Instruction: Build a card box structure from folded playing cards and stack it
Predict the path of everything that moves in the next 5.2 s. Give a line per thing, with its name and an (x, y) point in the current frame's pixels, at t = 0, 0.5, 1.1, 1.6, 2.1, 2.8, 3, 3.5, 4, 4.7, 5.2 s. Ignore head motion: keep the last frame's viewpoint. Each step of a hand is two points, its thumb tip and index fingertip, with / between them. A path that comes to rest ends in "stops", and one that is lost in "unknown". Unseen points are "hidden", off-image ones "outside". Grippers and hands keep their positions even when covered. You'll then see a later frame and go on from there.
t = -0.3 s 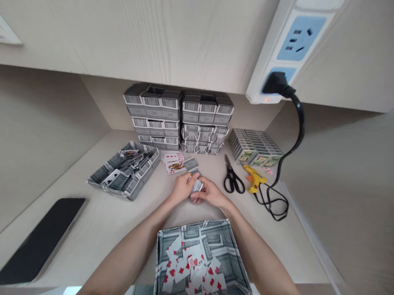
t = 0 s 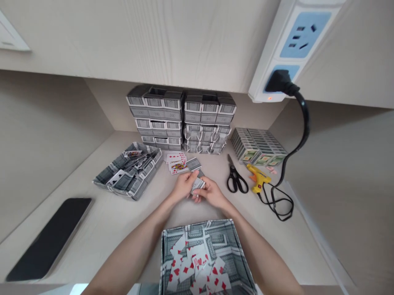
folded grey-backed card square: (198, 185) (201, 177) (211, 172) (213, 169) stops
red court playing card: (179, 167) (179, 167) (179, 167) (175, 158) (205, 173) (204, 172) (205, 174) (207, 169) (201, 176) stops
red court playing card: hidden hidden hidden (182, 166) (180, 164) (179, 161) (194, 168) (200, 172) (200, 177) stops
left hand: (197, 172)/(197, 184) (193, 172)/(191, 178) (181, 171)/(177, 162) (177, 165)/(168, 155) (195, 180)/(191, 163) (182, 169)/(175, 157) (194, 175)/(190, 163) (193, 173)/(191, 169) (195, 174)/(194, 175) stops
right hand: (193, 191)/(196, 187) (202, 178)/(204, 174) (207, 175)/(206, 175) (206, 176)/(205, 177) (210, 171)/(209, 175) (208, 172)/(208, 173) (206, 174)/(204, 172) (208, 173)/(204, 170) (207, 173)/(203, 175) (204, 177)/(202, 176) (204, 177)/(201, 174)

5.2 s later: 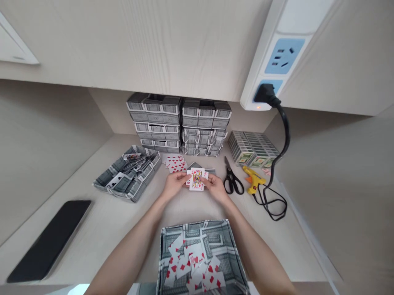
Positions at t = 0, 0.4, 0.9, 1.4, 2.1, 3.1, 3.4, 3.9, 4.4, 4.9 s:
left hand: (192, 176)/(192, 177) (193, 177)/(192, 177) (193, 177)/(192, 177) (190, 176)/(192, 176) (196, 180)/(195, 181) (193, 174)/(192, 185) (194, 174)/(191, 187) (193, 175)/(191, 185) (201, 183)/(201, 185) (201, 184)/(201, 185)

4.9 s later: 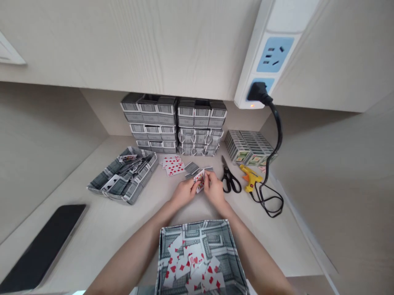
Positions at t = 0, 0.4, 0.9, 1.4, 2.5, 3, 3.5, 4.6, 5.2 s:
red court playing card: (199, 179) (199, 178) (196, 176) (199, 181) (195, 181) (194, 181) (196, 182) (196, 188) (195, 186)
red court playing card: (199, 179) (198, 178) (196, 176) (198, 181) (195, 181) (194, 181) (196, 182) (196, 188) (195, 186)
left hand: (198, 184)/(198, 185) (196, 181)/(195, 184) (196, 180)/(196, 185) (200, 180)/(198, 186) (191, 174)/(192, 171) (189, 175)/(191, 175) (190, 177)/(191, 175) (192, 180)/(197, 181) (195, 179)/(195, 178)
right hand: (206, 177)/(203, 173) (205, 176)/(202, 172) (202, 178)/(200, 177) (204, 172)/(195, 178) (201, 176)/(200, 172) (200, 176)/(200, 175) (201, 176)/(202, 177) (199, 177)/(200, 182) (197, 181)/(198, 180)

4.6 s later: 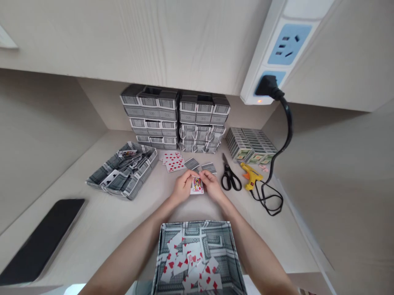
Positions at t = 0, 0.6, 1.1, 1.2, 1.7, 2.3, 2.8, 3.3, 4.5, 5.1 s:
red court playing card: (196, 185) (195, 183) (190, 184) (192, 186) (192, 183) (194, 175) (197, 171) (196, 176) stops
red court playing card: (196, 185) (195, 183) (190, 184) (192, 186) (192, 183) (194, 175) (197, 171) (196, 176) stops
left hand: (193, 177)/(197, 178) (196, 176)/(195, 175) (192, 171)/(190, 176) (194, 173)/(191, 178) (196, 176)/(195, 175) (195, 176)/(191, 176) (192, 172)/(194, 172) (193, 172)/(192, 175) stops
right hand: (200, 174)/(200, 179) (198, 178)/(199, 177) (196, 178)/(196, 179) (195, 179)/(196, 181) (197, 178)/(198, 181) (201, 175)/(201, 170) (203, 174)/(205, 174) (200, 176)/(200, 179) (199, 175)/(199, 174) (199, 174)/(198, 173)

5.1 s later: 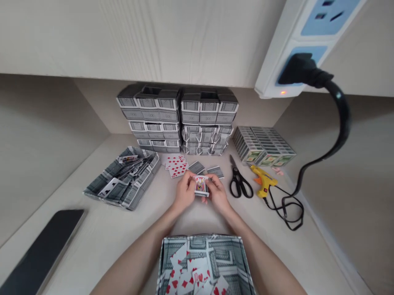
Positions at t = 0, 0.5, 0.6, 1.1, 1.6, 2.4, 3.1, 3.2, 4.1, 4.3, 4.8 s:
red court playing card: (201, 185) (200, 187) (201, 188) (201, 189) (200, 193) (197, 186) (197, 189) (197, 190) (197, 188) (199, 187) (199, 182)
red court playing card: (201, 185) (200, 187) (201, 188) (201, 189) (200, 193) (197, 186) (197, 189) (197, 190) (197, 188) (199, 187) (199, 182)
left hand: (194, 178)/(195, 180) (194, 180)/(196, 181) (195, 180)/(196, 180) (194, 181)/(196, 182) (196, 187)/(197, 190) (200, 178)/(198, 181) (199, 179)/(197, 184) (199, 180)/(196, 186) (196, 178)/(193, 185) (197, 178)/(194, 186) (197, 178)/(195, 170)
right hand: (205, 179)/(204, 179) (205, 182)/(205, 180) (204, 182)/(205, 181) (207, 174)/(198, 185) (202, 183)/(198, 190) (201, 182)/(196, 185) (199, 184)/(198, 191) (199, 184)/(198, 191) (201, 182)/(201, 185) (198, 187)/(201, 185) (202, 181)/(199, 176)

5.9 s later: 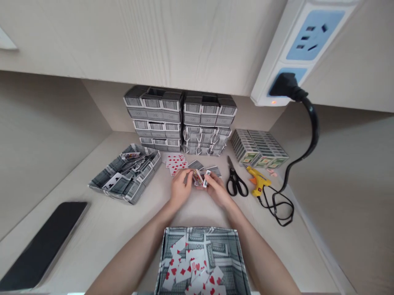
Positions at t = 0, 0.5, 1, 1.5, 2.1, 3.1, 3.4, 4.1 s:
left hand: (192, 175)/(195, 172) (199, 179)/(196, 175) (199, 187)/(199, 186) (199, 189)/(199, 189) (206, 191)/(204, 173) (204, 185)/(206, 172) (203, 185)/(203, 172) (194, 184)/(200, 170)
right hand: (207, 177)/(204, 174) (213, 173)/(208, 171) (207, 177)/(204, 172) (203, 180)/(201, 175) (204, 180)/(203, 175) (202, 185)/(205, 171) (201, 184)/(211, 164) (206, 178)/(204, 175)

